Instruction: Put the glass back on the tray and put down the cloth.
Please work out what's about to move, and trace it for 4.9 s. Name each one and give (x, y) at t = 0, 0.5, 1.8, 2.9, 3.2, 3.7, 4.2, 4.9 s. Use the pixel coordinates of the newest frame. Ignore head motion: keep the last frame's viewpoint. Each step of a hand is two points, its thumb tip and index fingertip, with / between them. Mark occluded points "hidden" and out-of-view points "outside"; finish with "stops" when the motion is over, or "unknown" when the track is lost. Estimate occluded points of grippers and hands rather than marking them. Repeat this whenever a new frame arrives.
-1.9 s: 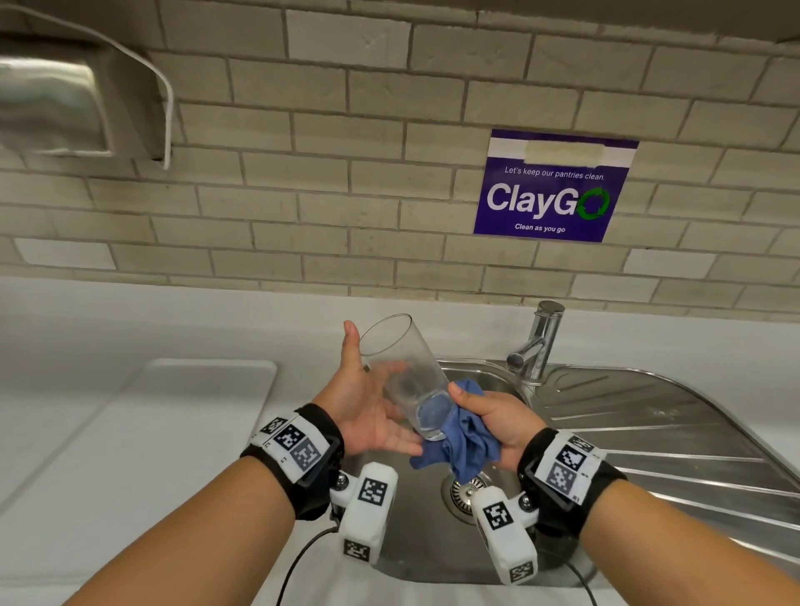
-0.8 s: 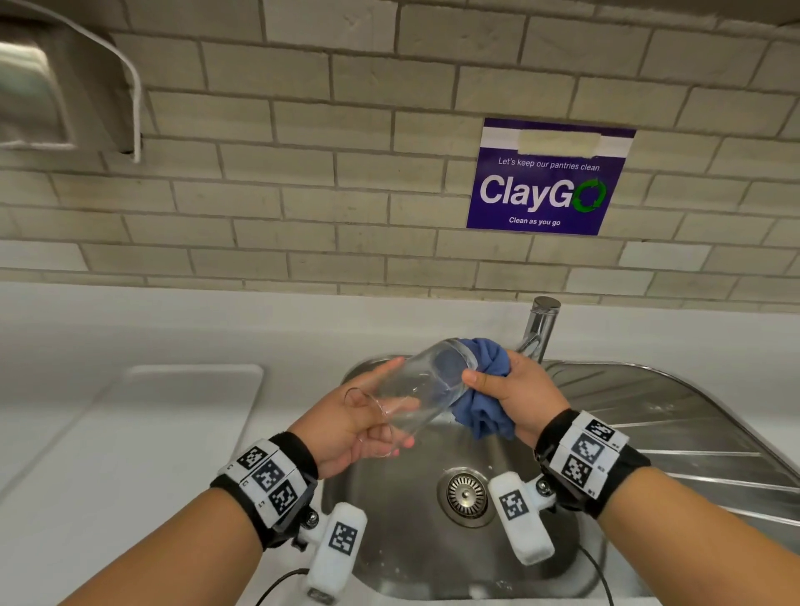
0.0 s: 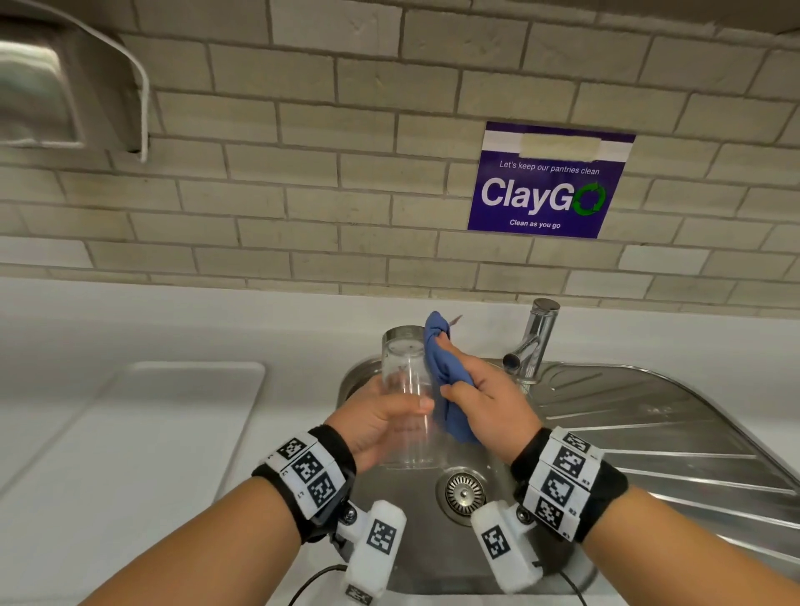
clear drinking glass: (408, 396) (407, 390) (427, 367) (391, 370) (416, 378) (413, 394) (425, 388) (431, 395)
blue cloth: (448, 377) (436, 369) (461, 373) (452, 417) (479, 366) (430, 355) (447, 348) (457, 359)
left hand: (438, 409)/(431, 384) (423, 436)/(412, 368) (453, 389)/(423, 333) (407, 375)/(395, 332) (384, 377)/(413, 353) (426, 421)/(430, 383) (427, 436)/(423, 382) (434, 448)/(435, 413)
right hand: (443, 384)/(433, 337) (434, 385)/(416, 335) (464, 344)/(450, 337) (446, 382)/(439, 388) (471, 355)/(467, 341) (450, 397)/(426, 344) (470, 377)/(438, 332) (455, 346)/(440, 338)

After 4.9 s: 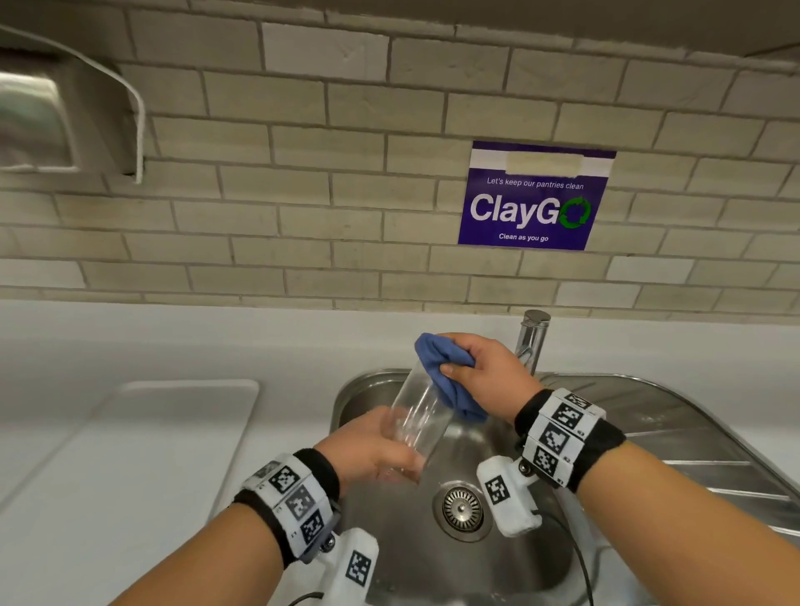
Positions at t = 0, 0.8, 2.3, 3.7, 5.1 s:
clear drinking glass: (422, 409) (390, 398) (339, 387) (243, 386) (85, 507)
blue cloth: (448, 372) (393, 356) (365, 374) (356, 432) (227, 537)
left hand: (426, 463)/(428, 427) (399, 425)/(424, 403) (340, 400)/(372, 376) (280, 420)/(246, 373) (113, 554)/(83, 494)
right hand: (446, 360)/(431, 352) (434, 397)/(397, 346) (390, 401)/(367, 357) (351, 395)/(331, 410) (253, 496)/(243, 470)

